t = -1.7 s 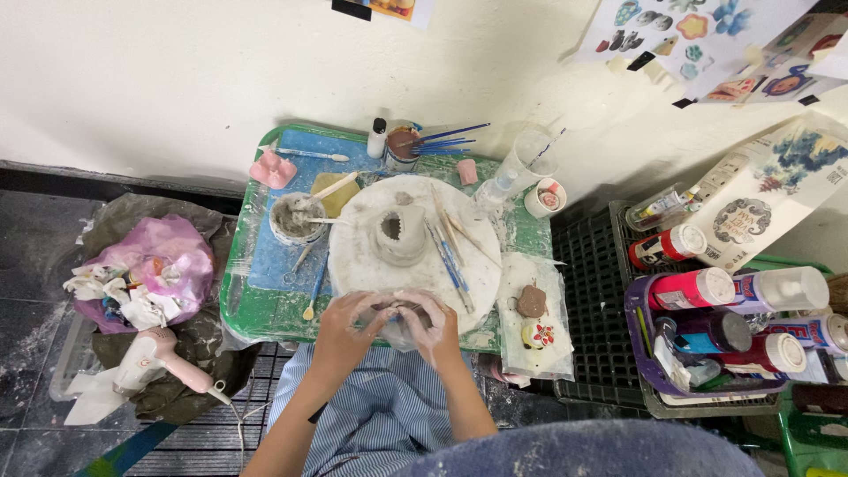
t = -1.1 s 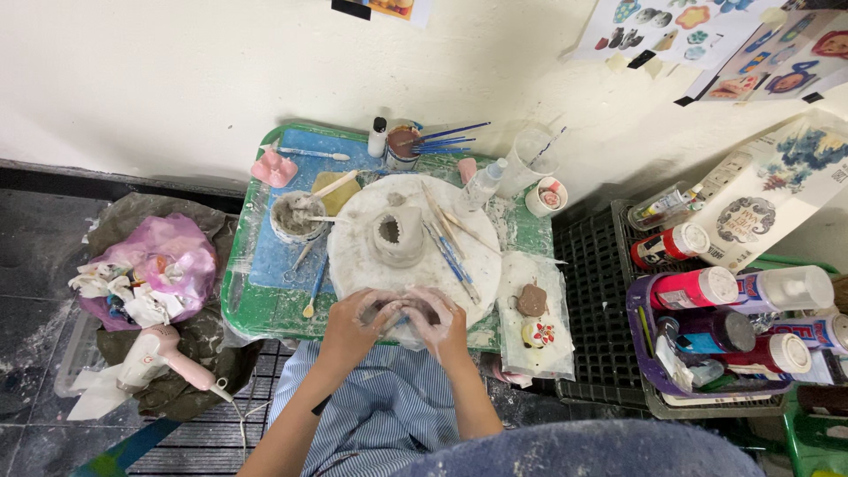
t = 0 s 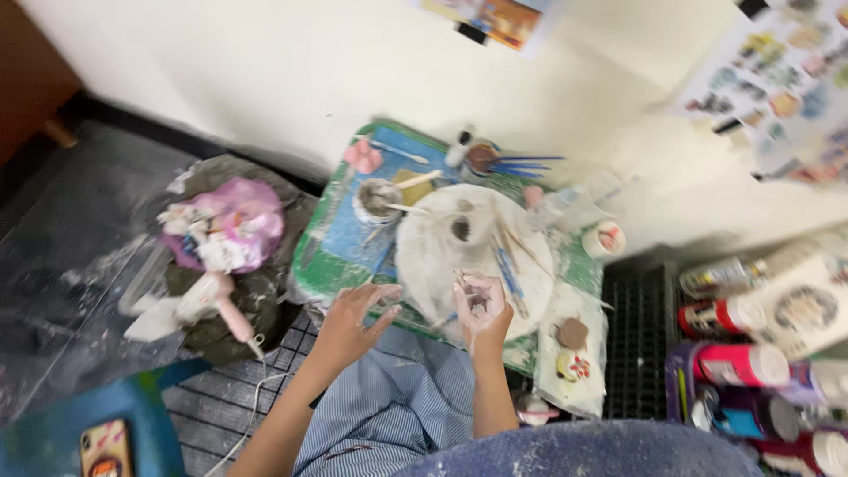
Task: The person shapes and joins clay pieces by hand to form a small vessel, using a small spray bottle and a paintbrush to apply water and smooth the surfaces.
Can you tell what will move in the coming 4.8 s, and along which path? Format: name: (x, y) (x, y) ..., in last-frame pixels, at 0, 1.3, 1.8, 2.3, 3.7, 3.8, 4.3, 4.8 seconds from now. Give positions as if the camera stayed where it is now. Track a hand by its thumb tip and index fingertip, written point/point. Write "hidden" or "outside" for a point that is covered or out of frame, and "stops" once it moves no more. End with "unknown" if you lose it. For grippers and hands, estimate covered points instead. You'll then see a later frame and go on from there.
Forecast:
small grey clay piece: (461, 278) (51, 476) outside (60, 472) (62, 446) (70, 428) (193, 344) (378, 326)
left hand: (395, 313)/(396, 289) (127, 469)/(50, 469) outside (120, 474)/outside (74, 454)/(47, 435) (61, 442)/(41, 423) (181, 360)/(173, 349) (372, 325)/(375, 322)
right hand: (457, 288)/(469, 283) outside/(53, 474) outside (64, 476)/(61, 470) (73, 450)/(68, 438) (97, 426)/(88, 414) (213, 341)/(212, 332) (381, 332)/(390, 326)

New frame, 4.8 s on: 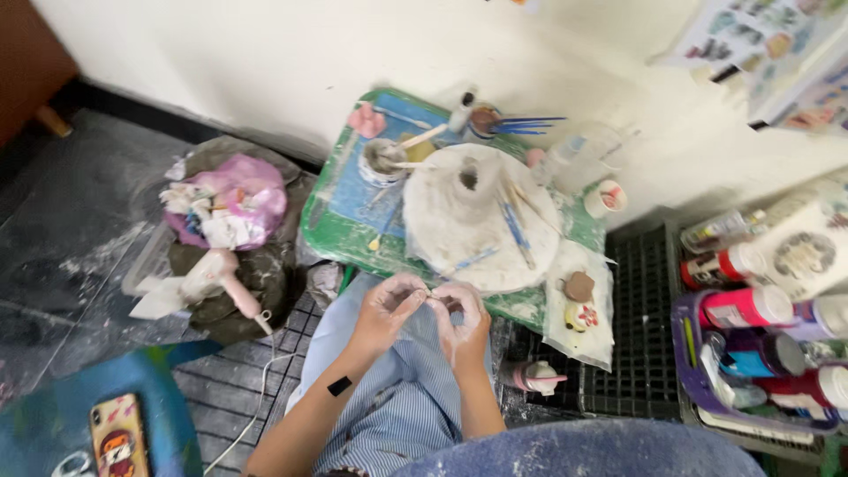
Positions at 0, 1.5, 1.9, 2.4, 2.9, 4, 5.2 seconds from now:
small grey clay piece: (428, 294) (468, 304) (462, 309) (459, 310) (451, 305) (453, 312) (460, 305)
left hand: (421, 295)/(423, 291) (465, 308)/(469, 307) (457, 317)/(464, 316) (456, 318)/(452, 315) (448, 315)/(450, 309) (453, 319)/(451, 312) (458, 311)/(456, 297)
right hand: (432, 300)/(441, 293) (476, 302)/(471, 289) (471, 308)/(460, 292) (463, 312)/(461, 298) (454, 316)/(456, 297) (455, 318)/(454, 311) (461, 313)/(464, 303)

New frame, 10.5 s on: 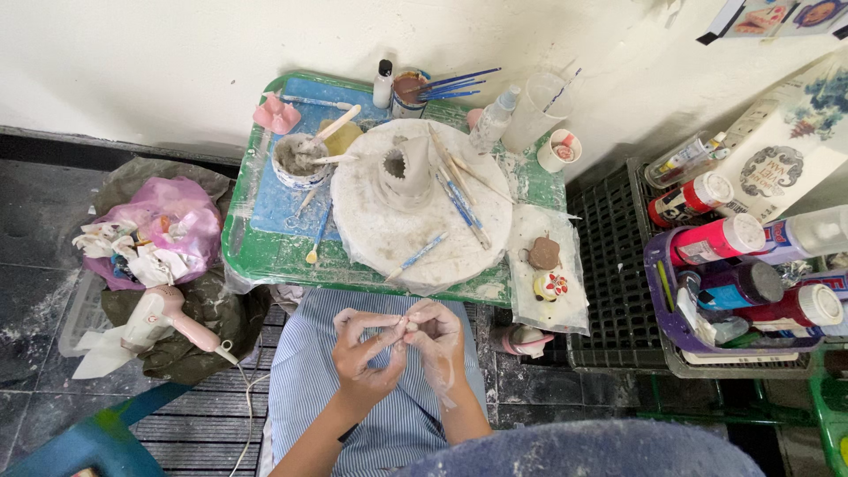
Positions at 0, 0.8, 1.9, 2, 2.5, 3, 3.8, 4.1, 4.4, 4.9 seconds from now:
small grey clay piece: (404, 326) (407, 323) (397, 326) (398, 329) (388, 319) (400, 315) (402, 188) (406, 186) (409, 188) (394, 194)
left hand: (402, 338)/(403, 326) (404, 335)/(401, 324) (398, 336)/(392, 331) (404, 340)/(392, 328) (391, 328)/(381, 314) (400, 323)/(393, 317) (395, 201)/(384, 188) (400, 195)/(386, 188) (407, 199)/(391, 190) (395, 204)/(390, 187)
right hand: (403, 335)/(414, 322) (414, 326)/(414, 309) (407, 328)/(402, 317) (407, 329)/(404, 321) (408, 327)/(407, 312) (407, 318)/(406, 311) (431, 194)/(432, 183) (430, 193)/(429, 182) (429, 196)/(430, 184) (480, 213)/(472, 197)

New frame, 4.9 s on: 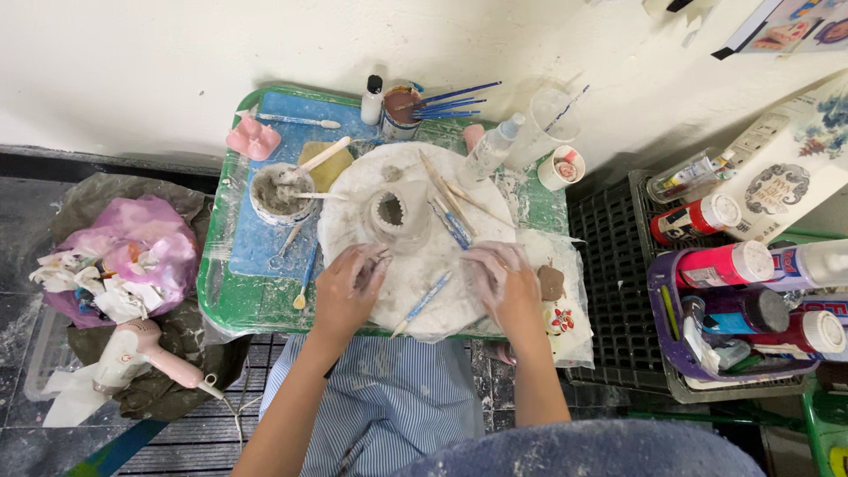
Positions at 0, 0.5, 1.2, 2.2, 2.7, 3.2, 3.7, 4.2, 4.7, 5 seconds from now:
small grey clay piece: (384, 254) (383, 254) (373, 250) (363, 234) (364, 237) (372, 246) stops
blue-handled sculpting brush: (424, 302) (454, 291) (496, 244) hidden hidden (452, 249) (450, 249) (454, 245) (463, 244) (448, 246)
left hand: (385, 264)/(379, 247) (383, 264)/(381, 245) (384, 267)/(371, 241) (368, 246)/(360, 223) (370, 252)/(363, 228) (379, 264)/(368, 239) stops
right hand: (476, 271)/(468, 254) (464, 300)/(463, 287) (527, 232)/(515, 237) (425, 237)/(441, 195) (515, 204)/(501, 218) (437, 245)/(451, 241) (436, 246)/(447, 243) (442, 241)/(454, 240) (452, 239)/(465, 238) (433, 244)/(445, 241)

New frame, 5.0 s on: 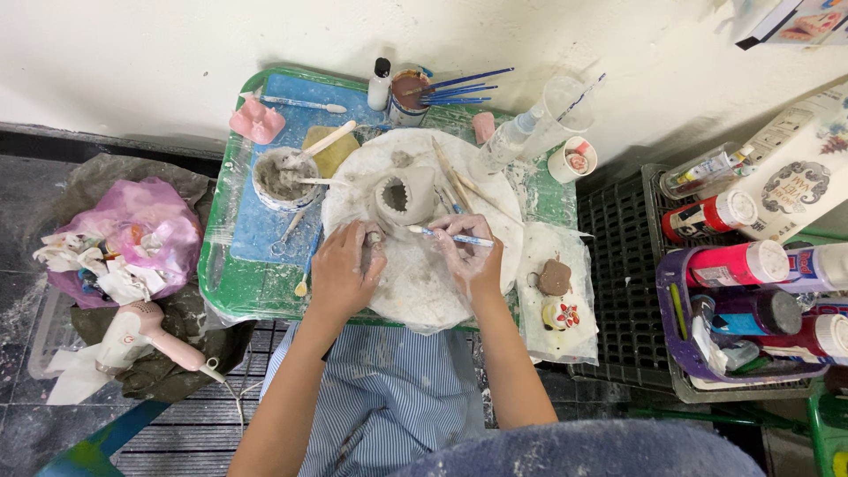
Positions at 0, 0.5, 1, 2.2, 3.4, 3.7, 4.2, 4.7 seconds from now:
small grey clay piece: (374, 237) (375, 239) (375, 239) (407, 262) (386, 277) (370, 289) (355, 316) (337, 329)
small clear spray bottle: (504, 144) (504, 144) (504, 144) (504, 144) (504, 140) (533, 228) (390, 383) (356, 404)
left hand: (382, 252)/(374, 229) (383, 254)/(373, 230) (383, 254)/(375, 232) (403, 271)/(402, 251) (388, 288)/(382, 273) (367, 298)/(371, 279) (354, 323)/(353, 304) (339, 340)/(334, 317)
right hand: (438, 234)/(452, 231) (456, 230)/(469, 230) (453, 230)/(465, 231) (421, 270)/(420, 255) (488, 148)/(539, 100) (498, 209)/(530, 185) (391, 371)/(398, 299) (368, 369)/(374, 317)

